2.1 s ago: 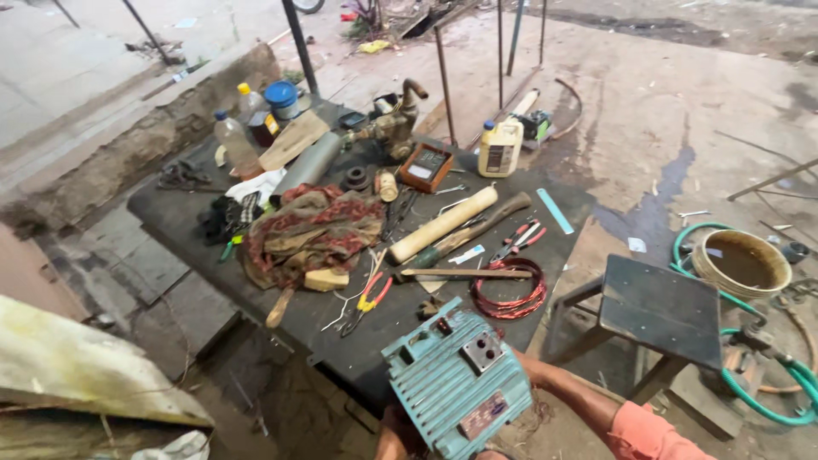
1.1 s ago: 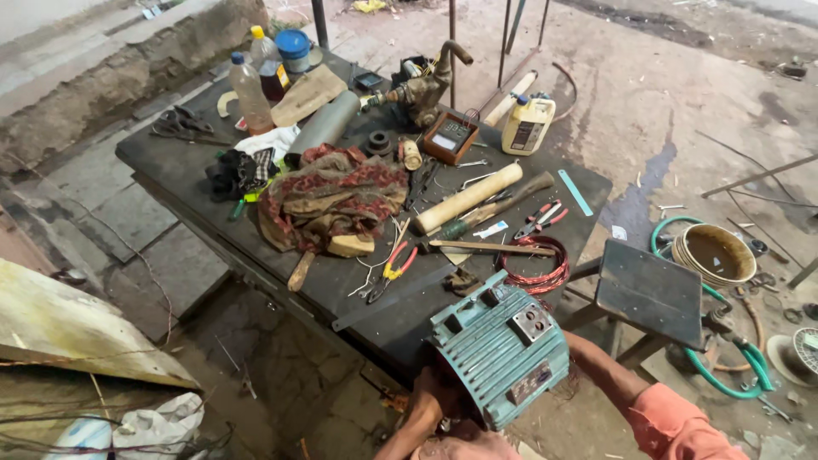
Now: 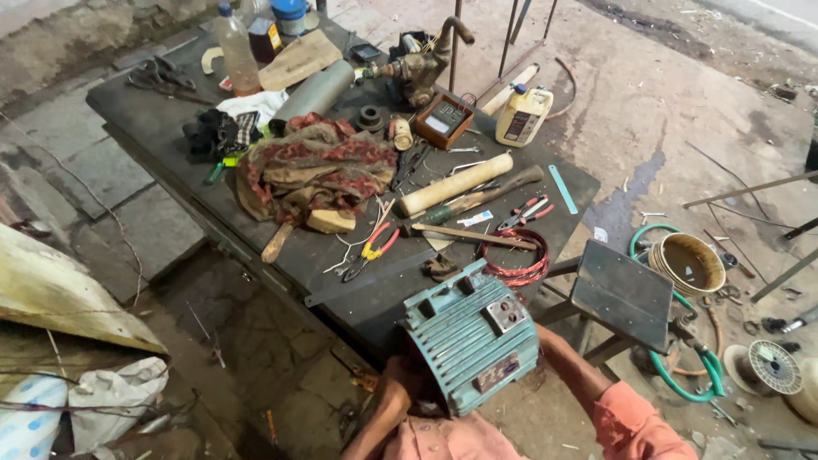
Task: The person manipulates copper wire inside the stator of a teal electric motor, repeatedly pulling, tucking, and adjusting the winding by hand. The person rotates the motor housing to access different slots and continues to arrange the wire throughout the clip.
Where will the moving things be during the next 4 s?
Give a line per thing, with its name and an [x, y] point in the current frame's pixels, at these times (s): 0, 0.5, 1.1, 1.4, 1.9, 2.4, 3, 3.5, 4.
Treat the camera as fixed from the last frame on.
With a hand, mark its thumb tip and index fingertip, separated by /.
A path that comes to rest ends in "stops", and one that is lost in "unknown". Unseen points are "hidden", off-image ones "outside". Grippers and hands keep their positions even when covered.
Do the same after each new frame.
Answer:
teal electric motor housing: [469, 339] [471, 334] [444, 331] [444, 322] [452, 331] [449, 341] stops
left hand: [432, 371]/[428, 367] [432, 372]/[417, 370] [379, 371]/[366, 348] [369, 387]/[380, 377] [366, 370]/[363, 367] [371, 378]/[365, 373] [374, 374]/[367, 370] stops
right hand: [492, 332]/[483, 327] [494, 321]/[490, 319] [525, 298]/[522, 297] [448, 413]/[443, 414] [391, 391]/[397, 375] [393, 388]/[396, 372] [391, 383]/[398, 367] [390, 380]/[396, 367] [383, 376]/[388, 369]

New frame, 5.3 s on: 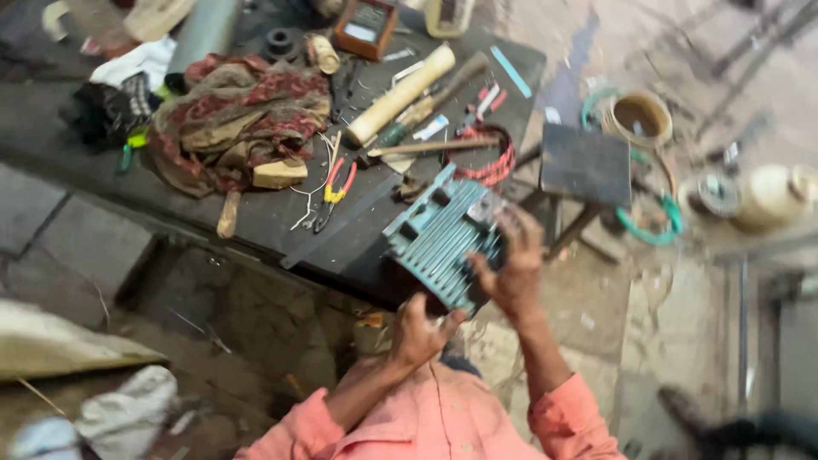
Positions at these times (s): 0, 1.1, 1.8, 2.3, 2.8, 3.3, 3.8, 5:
teal electric motor housing: [450, 243] [465, 248] [462, 223] [468, 225] [473, 228] [475, 230] [473, 233] [467, 233]
left hand: [463, 315]/[438, 296] [430, 291]/[416, 288] [443, 256]/[447, 238] [444, 261]/[450, 241] [446, 262]/[454, 243] stops
right hand: [466, 253]/[495, 218] [482, 259]/[492, 230] [448, 264]/[453, 248] [455, 265]/[456, 250] [458, 268]/[460, 253] [458, 269]/[460, 254] stops

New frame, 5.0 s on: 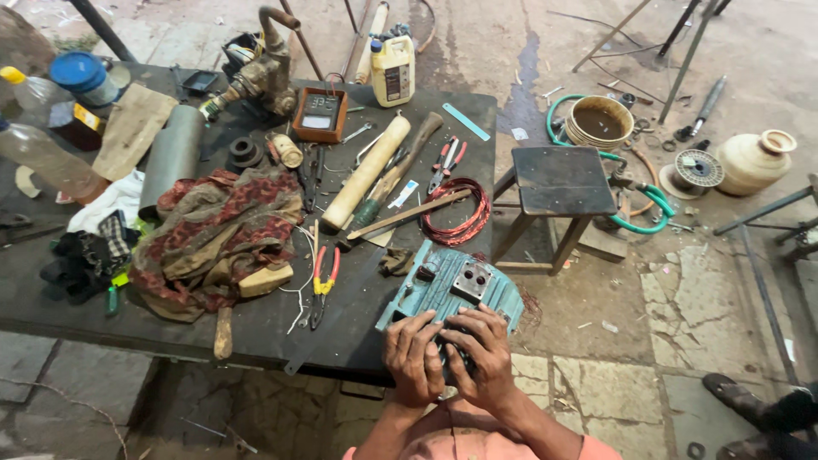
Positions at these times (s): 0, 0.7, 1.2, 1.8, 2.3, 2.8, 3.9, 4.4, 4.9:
teal electric motor housing: [450, 302] [459, 304] [461, 306] [455, 314] [452, 307] [437, 301] [469, 306] [462, 304] [454, 304]
left hand: [432, 341]/[437, 321] [443, 333]/[442, 325] [445, 333]/[442, 326] outside/[521, 459] [492, 409]/[518, 353] [444, 319]/[434, 303] [451, 333]/[443, 327] [464, 334]/[449, 325] [456, 334]/[441, 321]
right hand: [449, 346]/[446, 331] [457, 365]/[451, 335] [461, 363]/[453, 333] [455, 359]/[447, 334] [450, 369]/[447, 333] [440, 358]/[438, 328] [486, 358]/[472, 332] [478, 342]/[464, 322] [460, 341]/[451, 319]

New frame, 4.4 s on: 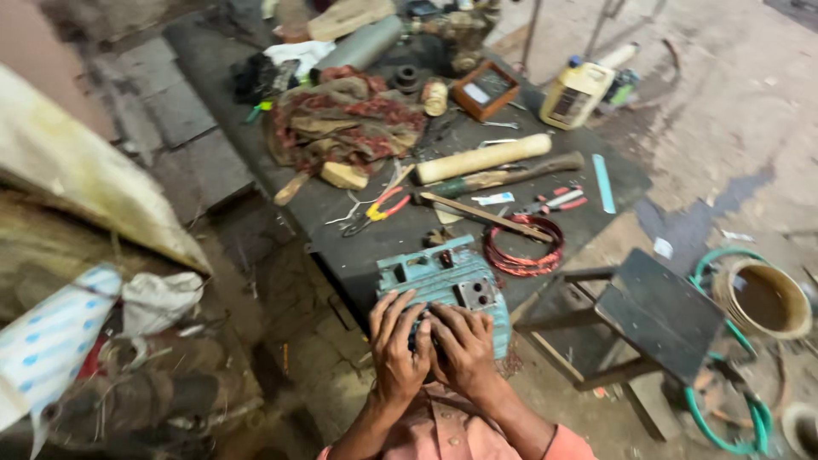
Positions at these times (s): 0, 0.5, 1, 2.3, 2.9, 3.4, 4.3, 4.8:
teal electric motor housing: [442, 302] [437, 296] [431, 280] [430, 283] [424, 281] [422, 281] [441, 300] [440, 307]
left hand: [422, 322]/[419, 307] [416, 316]/[417, 298] [407, 313]/[415, 285] [391, 295]/[413, 280] [391, 291]/[410, 279] [385, 258]/[404, 239] [351, 297]/[356, 296] [360, 304]/[360, 300]
right hand: [428, 340]/[431, 315] [416, 326]/[424, 304] [417, 318]/[430, 296] [396, 302]/[414, 288] [396, 297]/[411, 286] [373, 300]/[398, 277] [368, 341]/[385, 320] [372, 322]/[381, 316]

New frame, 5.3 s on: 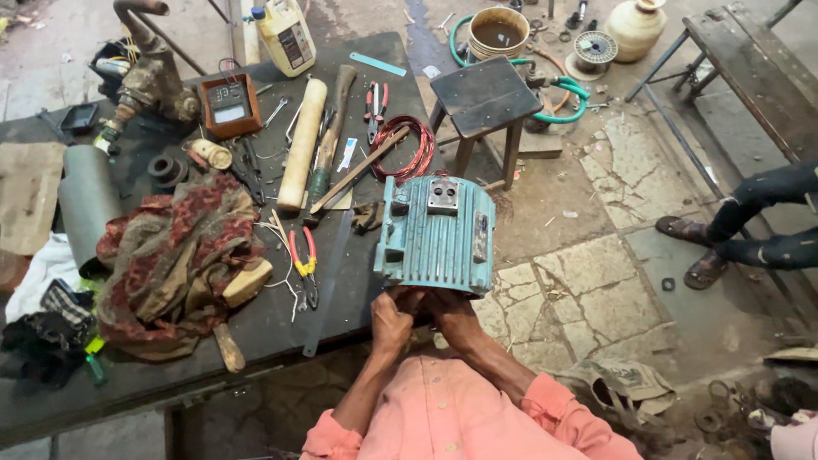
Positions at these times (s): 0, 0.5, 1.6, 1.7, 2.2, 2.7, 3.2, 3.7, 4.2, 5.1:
teal electric motor housing: [437, 235] [432, 230] [431, 232] [432, 233] [433, 234] [437, 237] [434, 233] [434, 235] [429, 230] [421, 234]
left hand: [410, 299]/[410, 287] [411, 292]/[406, 286] [404, 308]/[400, 311] [405, 308]/[400, 312] [402, 311]/[398, 313] [404, 311]/[398, 313] [403, 306]/[399, 310] [404, 307]/[399, 311] [399, 303]/[399, 309] [412, 310]/[406, 310]
right hand: [435, 316]/[425, 299] [428, 313]/[420, 288] [427, 302]/[423, 292] [427, 305]/[418, 294] [429, 314]/[423, 291] [424, 319]/[421, 294] [418, 320]/[418, 291] [427, 320]/[421, 293] [421, 320]/[420, 287] [437, 332]/[426, 297]

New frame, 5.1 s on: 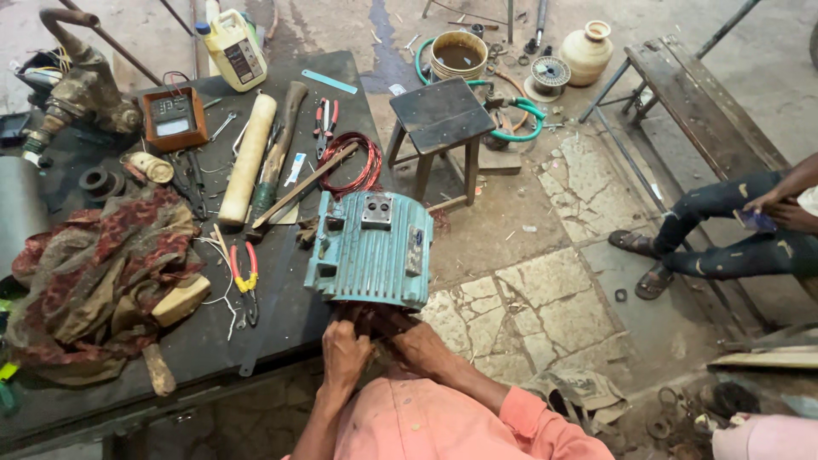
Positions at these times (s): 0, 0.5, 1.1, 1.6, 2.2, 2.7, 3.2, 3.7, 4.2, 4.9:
teal electric motor housing: [371, 250] [367, 257] [377, 254] [376, 242] [390, 237] [378, 238] [383, 241] [366, 224] [370, 214] [375, 254]
left hand: [362, 329]/[356, 329] [358, 338]/[351, 341] [363, 326]/[362, 312] [386, 316]/[375, 315] [426, 286]/[407, 287] [414, 282]/[396, 283] [406, 285]/[404, 298] [402, 264]/[395, 292] [434, 135]/[428, 145] [394, 202]/[391, 219]
right hand: [387, 351]/[374, 316] [393, 363]/[377, 328] [381, 349]/[371, 324] [402, 282]/[397, 256] [422, 262]/[396, 240] [421, 251]/[388, 239] [437, 218]/[408, 218] [428, 187]/[413, 193] [385, 155]/[376, 158] [379, 209]/[384, 225]

